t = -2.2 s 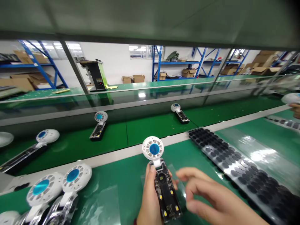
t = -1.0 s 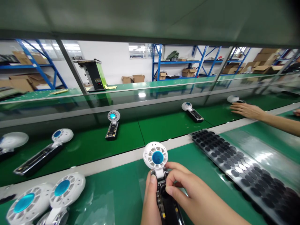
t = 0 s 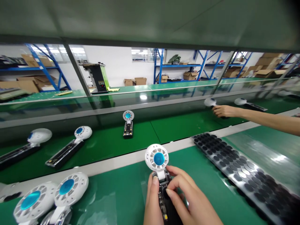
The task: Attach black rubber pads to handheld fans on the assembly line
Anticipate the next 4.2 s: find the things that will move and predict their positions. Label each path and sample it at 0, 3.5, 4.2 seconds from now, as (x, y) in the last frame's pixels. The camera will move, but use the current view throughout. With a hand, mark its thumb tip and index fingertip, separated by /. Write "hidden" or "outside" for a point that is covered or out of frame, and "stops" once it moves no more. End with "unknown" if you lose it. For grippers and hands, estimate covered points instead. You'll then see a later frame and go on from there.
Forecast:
white handheld fan with blue center and dark handle: (163, 182) (190, 123) (190, 123)
white handheld fan with blue center and dark handle: (128, 124) (164, 214) (163, 205)
left hand: (156, 175)/(160, 169) (145, 169)/(171, 187) (149, 170)/(163, 171)

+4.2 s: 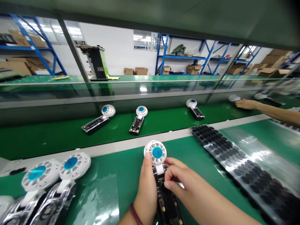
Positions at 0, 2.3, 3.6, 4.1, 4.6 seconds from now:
white handheld fan with blue center and dark handle: (162, 180) (157, 150) (177, 111) stops
white handheld fan with blue center and dark handle: (138, 120) (138, 120) (159, 172) (159, 175) (160, 176)
left hand: (148, 153)/(161, 155) (135, 153)/(134, 146) (148, 153)/(155, 151) (152, 156)/(156, 155) (151, 156)/(159, 157)
right hand: (170, 184)/(169, 191) (157, 148)/(155, 144) unknown

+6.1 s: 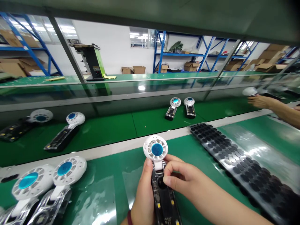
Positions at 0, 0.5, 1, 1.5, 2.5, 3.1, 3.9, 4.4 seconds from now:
white handheld fan with blue center and dark handle: (160, 178) (158, 176) (154, 175) (161, 176) (162, 176) (162, 176) (158, 174) (157, 174)
round black rubber pad: (161, 182) (169, 174) (172, 162) (163, 181) (164, 184) (162, 183) (160, 180) (160, 178)
left hand: (150, 158)/(163, 154) (151, 155)/(169, 163) (145, 155)/(170, 160) (151, 159)/(156, 152) (156, 162)/(157, 153) (155, 161)/(158, 152) (150, 155)/(159, 152) (150, 154)/(161, 151)
right hand: (162, 176)/(172, 185) (171, 169)/(178, 179) (178, 154)/(172, 157) (167, 180)/(170, 184) (166, 183)/(170, 191) (168, 182)/(170, 186) (167, 176)/(170, 183) (165, 173)/(168, 181)

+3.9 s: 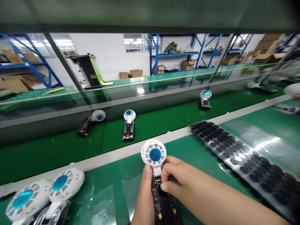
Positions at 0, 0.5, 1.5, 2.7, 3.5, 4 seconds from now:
white handheld fan with blue center and dark handle: (159, 181) (159, 180) (158, 180) (158, 180) (159, 178) (141, 146)
left hand: (149, 161)/(159, 156) (149, 159)/(161, 155) (149, 162)/(158, 159) (150, 162)/(157, 155) (151, 164)/(160, 158) (139, 141)/(135, 139)
right hand: (168, 184)/(170, 191) (165, 180)/(169, 189) (170, 181)/(167, 188) (165, 182)/(165, 191) (160, 186)/(160, 166) (157, 137)/(158, 124)

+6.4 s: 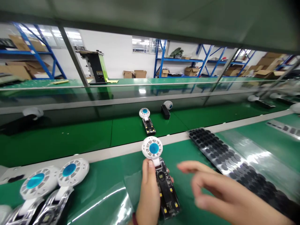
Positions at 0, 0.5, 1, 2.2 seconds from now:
round black rubber pad: hidden (169, 173) (165, 173) (162, 177)

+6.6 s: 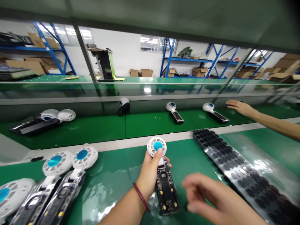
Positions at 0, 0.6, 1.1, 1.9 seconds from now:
round black rubber pad: (186, 207) (167, 172) (165, 177) (165, 179)
right hand: (188, 204)/(183, 200) (170, 171)/(171, 176) (170, 176)/(167, 181) (172, 177)/(167, 182)

